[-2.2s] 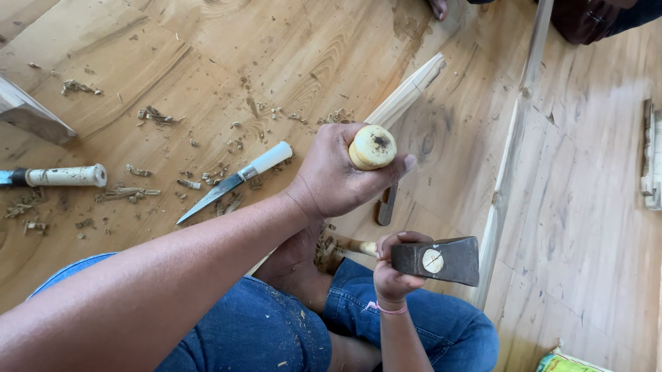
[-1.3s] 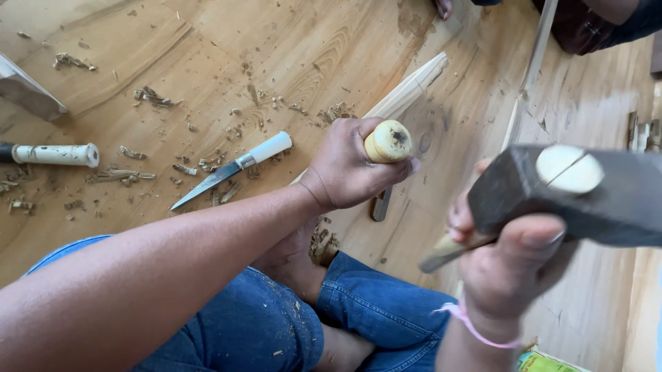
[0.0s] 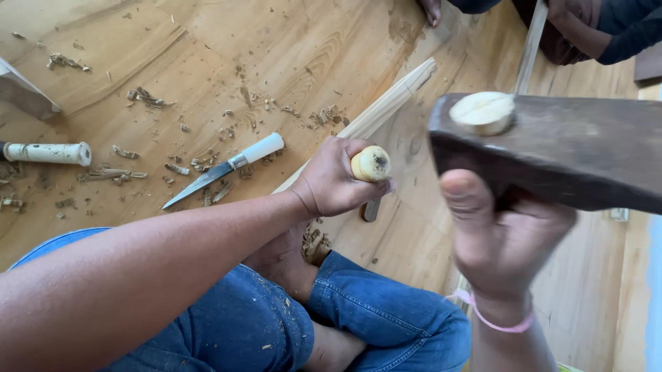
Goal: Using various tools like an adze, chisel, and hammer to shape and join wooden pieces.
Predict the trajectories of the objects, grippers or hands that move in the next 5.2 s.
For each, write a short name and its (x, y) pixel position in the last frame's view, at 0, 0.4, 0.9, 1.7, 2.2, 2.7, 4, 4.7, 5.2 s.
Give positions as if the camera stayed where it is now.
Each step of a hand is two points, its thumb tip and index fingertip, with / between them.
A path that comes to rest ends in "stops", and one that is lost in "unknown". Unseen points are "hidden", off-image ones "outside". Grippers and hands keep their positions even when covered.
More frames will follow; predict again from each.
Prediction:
wide chisel with yellow handle: (365, 166) (361, 167) (364, 165) (360, 113) (359, 119) (361, 131) (347, 172) (341, 186) (361, 178)
adze with wooden handle: (538, 153) (567, 169) (423, 246) (417, 269) (415, 270) (453, 226) (539, 140) (419, 171) (405, 258)
left hand: (389, 187)/(378, 175) (382, 188)/(372, 180) (385, 181)/(370, 177) (401, 126)/(372, 144) (399, 131)/(367, 147) (393, 155)/(373, 156) (363, 194)/(352, 184) (374, 203)/(380, 185) (393, 198)/(371, 195)
right hand: (451, 172)/(463, 148) (549, 190)/(513, 166) (406, 260)/(403, 216) (419, 297)/(405, 248) (415, 293)/(401, 246) (462, 243)/(429, 201) (419, 191)/(424, 167) (359, 192)/(384, 186) (405, 282)/(392, 236)

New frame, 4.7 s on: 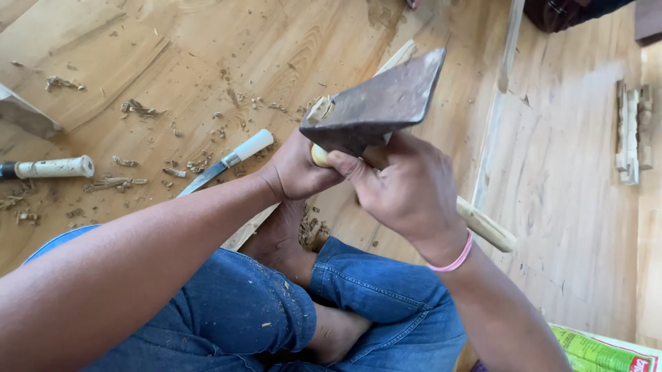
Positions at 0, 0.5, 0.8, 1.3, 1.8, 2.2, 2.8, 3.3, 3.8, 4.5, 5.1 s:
wide chisel with yellow handle: (320, 156) (341, 149) (314, 103) (329, 115) (334, 124) (333, 136) (338, 137) (330, 140) (316, 142) (291, 101) (302, 121)
adze with wooden handle: (388, 129) (398, 227) (397, 243) (400, 254) (435, 198) (406, 91) (479, 83) (432, 191) (489, 237) (464, 178) (385, 71)
left hand: (353, 169)/(358, 151) (374, 165)/(353, 165) (357, 116)/(326, 126) (370, 127)/(343, 133) (363, 142)/(343, 139) (363, 149)/(363, 122) (354, 155)/(346, 145) (357, 156)/(344, 147) (351, 128)/(324, 145) (332, 87)/(308, 113) (344, 132)/(322, 126)
right hand: (332, 156)/(357, 149) (397, 249)/(385, 208) (387, 265)/(377, 222) (387, 277)/(376, 230) (408, 227)/(405, 170) (335, 131)/(352, 111) (388, 133)/(389, 101) (423, 197)/(403, 195) (494, 279)/(462, 215) (470, 183)/(449, 175) (310, 143)/(335, 92)

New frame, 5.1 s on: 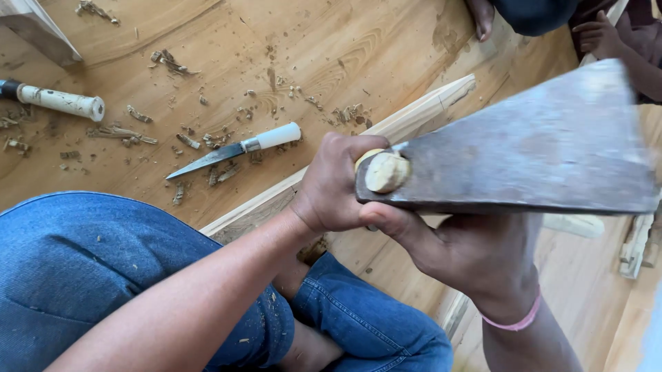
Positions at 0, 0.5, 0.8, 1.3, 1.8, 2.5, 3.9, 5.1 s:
wide chisel with yellow handle: (363, 162) (364, 174) (365, 172) (367, 169) (357, 173) (393, 119) (410, 185) (406, 205)
adze with wooden handle: (507, 165) (529, 174) (477, 168) (480, 197) (414, 254) (430, 267) (551, 215) (556, 218)
left hand: (407, 192)/(384, 174) (408, 205)/(396, 168) (397, 196)/(385, 172) (400, 184)/(383, 170) (377, 216)/(358, 199) (435, 142)/(416, 151) (416, 218)/(425, 198) (421, 235)/(415, 221)
right hand: (377, 213)/(425, 158) (382, 216)/(416, 167) (379, 206)/(408, 170) (392, 218)/(401, 187) (432, 283)/(414, 234) (447, 303)/(433, 258) (475, 227)/(518, 199) (469, 224)/(489, 193)

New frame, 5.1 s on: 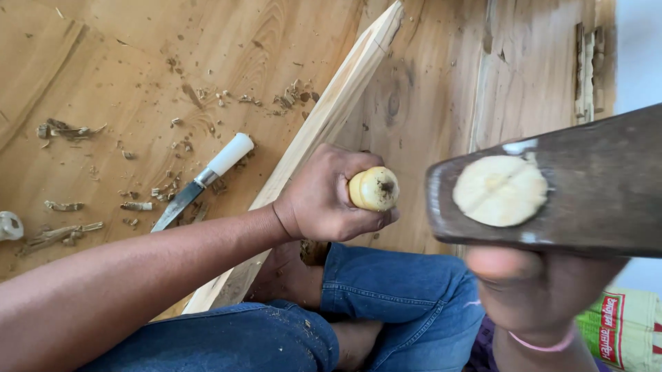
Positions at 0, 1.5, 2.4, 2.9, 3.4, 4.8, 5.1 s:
wide chisel with yellow handle: (362, 190) (326, 220) (343, 160) (352, 176) (349, 188) (212, 112) (207, 197)
adze with wooden handle: (543, 196) (422, 239) (434, 232) (457, 182) (477, 164) (336, 235) (333, 238)
left hand: (390, 218)/(378, 202) (364, 243)/(326, 233) (375, 183)/(368, 169) (371, 208)/(371, 183) (362, 213)/(360, 194) (268, 129)/(242, 148) (261, 150)/(230, 161)
right hand: (447, 243)/(451, 175) (421, 277)/(392, 220) (448, 244)/(401, 228) (412, 203)/(447, 160) (434, 216)/(457, 168) (326, 215)/(323, 228) (327, 216)/(324, 231)

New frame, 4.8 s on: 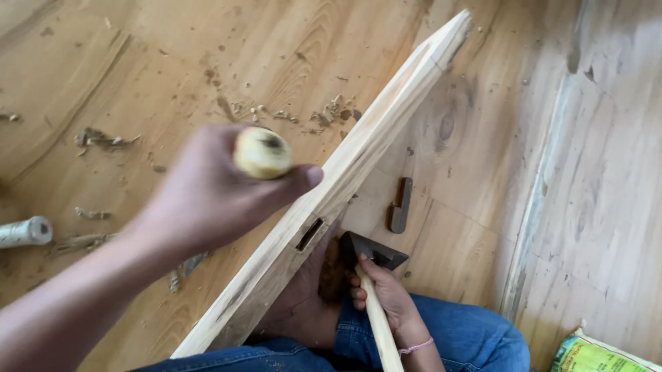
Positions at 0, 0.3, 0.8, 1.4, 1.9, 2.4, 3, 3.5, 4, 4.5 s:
wide chisel with yellow handle: (257, 155) (240, 231) (242, 243) (242, 243) (242, 243) (242, 243) (242, 243) (242, 243) (242, 243) hidden
adze with wooden handle: (368, 281) (365, 283) (362, 277) (360, 282) (375, 298) outside (491, 325) (416, 304) (366, 285) (355, 278)
narrow chisel with white handle: (194, 260) (194, 260) (234, 162) outside outside outside outside outside (425, 168) (358, 276)
left hand: (313, 180)/(283, 193) (303, 188)/(270, 191) (264, 179)/(259, 147) (492, 233)/(462, 187) (462, 263)/(422, 242) (453, 275)/(430, 242) (414, 267)/(413, 244) (365, 317)/(337, 290) (433, 148)/(417, 136) (445, 196)/(405, 194)
right hand: (362, 256)/(356, 269) (362, 258)/(356, 273) (358, 248)/(353, 265) (352, 241)/(348, 248) (385, 270)/(365, 277) outside (429, 329)/(441, 319) (392, 301)/(394, 297) (363, 250)/(354, 261) (350, 245)/(346, 259)

